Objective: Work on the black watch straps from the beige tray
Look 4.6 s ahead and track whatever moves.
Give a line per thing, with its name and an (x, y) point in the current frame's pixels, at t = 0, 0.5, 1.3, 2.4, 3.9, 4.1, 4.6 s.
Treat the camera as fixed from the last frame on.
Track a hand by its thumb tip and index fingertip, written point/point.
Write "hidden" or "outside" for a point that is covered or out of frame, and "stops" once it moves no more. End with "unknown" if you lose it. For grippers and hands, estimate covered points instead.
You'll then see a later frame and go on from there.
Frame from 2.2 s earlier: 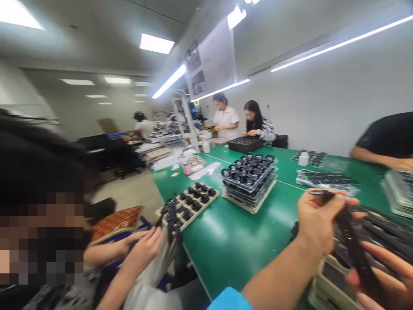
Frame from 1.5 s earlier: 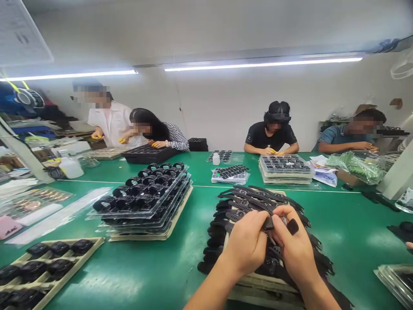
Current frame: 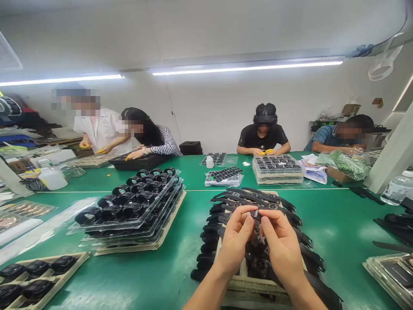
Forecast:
black smartwatch with strap: (256, 227) (256, 231) (254, 239) (279, 255) (267, 225) (266, 225) (262, 232)
left hand: (252, 217)/(252, 212) (254, 218)/(256, 216) (251, 213)/(256, 222) (279, 239)/(286, 258) (263, 235)/(265, 226) (260, 229)/(261, 221) (260, 220)/(262, 224)
right hand: (260, 219)/(258, 215) (255, 223)/(258, 221) (256, 227)/(253, 214) (291, 200)/(284, 210) (275, 210)/(267, 210) (275, 211)/(266, 210) (269, 211)/(268, 217)

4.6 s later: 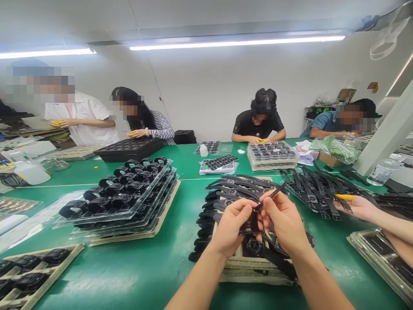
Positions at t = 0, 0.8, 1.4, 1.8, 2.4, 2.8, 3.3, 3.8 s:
black smartwatch with strap: (256, 217) (264, 213) (250, 215) (251, 219) (254, 213) (258, 241) (267, 241) (261, 250)
left hand: (254, 206)/(255, 209) (257, 222)/(260, 216) (253, 207)/(252, 207) (249, 216)/(245, 197) (257, 219)/(256, 204) (262, 246)/(262, 240) (265, 249)/(264, 238) (267, 251)/(267, 239)
right hand: (262, 197)/(261, 202) (274, 198)/(264, 200) (253, 217)/(245, 195) (259, 219)/(249, 204) (262, 217)/(251, 202) (269, 249)/(257, 231) (279, 248)/(271, 237) (270, 248)/(261, 238)

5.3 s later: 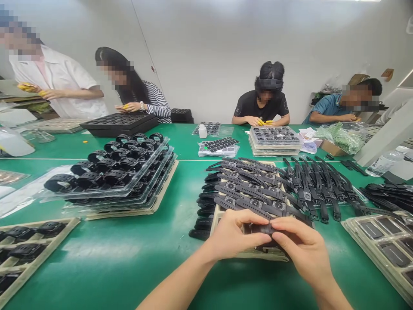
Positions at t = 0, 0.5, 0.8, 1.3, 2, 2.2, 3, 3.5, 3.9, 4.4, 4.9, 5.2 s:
black smartwatch with strap: (265, 231) (263, 233) (269, 238) (276, 249) (272, 257) (271, 259) (219, 231) stops
black smartwatch with strap: hidden hidden hidden hidden hidden hidden (256, 229) (257, 211) (229, 211) (191, 218) (227, 208) (226, 208)
left hand: (270, 240)/(268, 225) (272, 239)/(272, 225) (268, 239)/(265, 231) (267, 245)/(268, 241) (261, 254)/(259, 245) (258, 256)/(257, 246) (213, 210)/(218, 207) (236, 214)/(243, 206) (235, 230)/(225, 202) (182, 191)/(190, 191) (219, 193)/(231, 191) (215, 190)/(220, 183)
right hand: (274, 235)/(270, 230) (273, 233)/(268, 231) (272, 236)/(266, 227) (272, 241)/(273, 240) (265, 245)/(262, 236) (269, 241)/(265, 234) (255, 234)/(256, 222) (277, 212)/(271, 200) (251, 235)/(254, 197) (212, 255)/(217, 220) (260, 235)/(260, 210) (255, 222)/(254, 219)

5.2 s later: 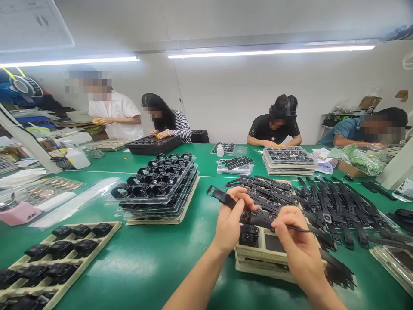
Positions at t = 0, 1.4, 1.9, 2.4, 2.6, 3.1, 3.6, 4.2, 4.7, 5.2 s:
black smartwatch with strap: (252, 215) (267, 232) (265, 229) (267, 229) (261, 230) (264, 230) (277, 246) (282, 246) (285, 241) (280, 219)
right hand: (278, 227)/(276, 227) (280, 225)/(276, 200) (268, 224)/(269, 212) (270, 225)/(267, 211) (266, 227)/(260, 212) (267, 226)/(263, 217) (288, 204)/(281, 213) (295, 197)/(284, 201) (298, 199)/(286, 198) (287, 210)/(278, 210)

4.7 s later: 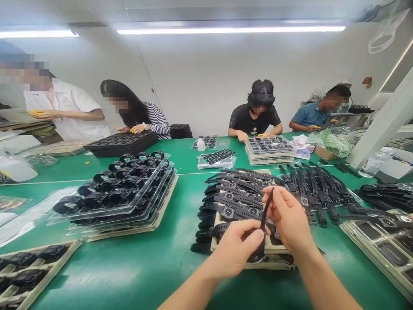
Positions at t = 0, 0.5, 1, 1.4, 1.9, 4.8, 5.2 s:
black smartwatch with strap: (259, 239) (255, 217) (240, 219) (239, 220) (236, 221) (241, 215) (247, 221)
left hand: (262, 230)/(266, 238) (250, 230)/(253, 218) (246, 220)/(246, 216) (236, 209)/(241, 210) (229, 209)/(226, 210) (253, 233)/(253, 218) (250, 230)/(246, 208)
right hand: (271, 194)/(263, 191) (260, 206)/(255, 204) (252, 218)/(237, 204) (238, 231)/(233, 200) (241, 228)/(236, 204) unknown

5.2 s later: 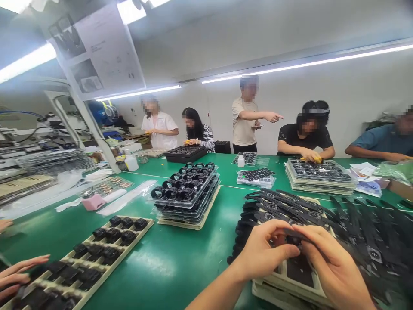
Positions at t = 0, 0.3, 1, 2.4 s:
left hand: (300, 254)/(292, 230) (297, 238)/(290, 227) (303, 248)/(291, 231) (301, 244)/(290, 229)
right hand: (301, 245)/(291, 229) (301, 239)/(293, 217) (302, 239)/(292, 224) (308, 243)/(306, 238)

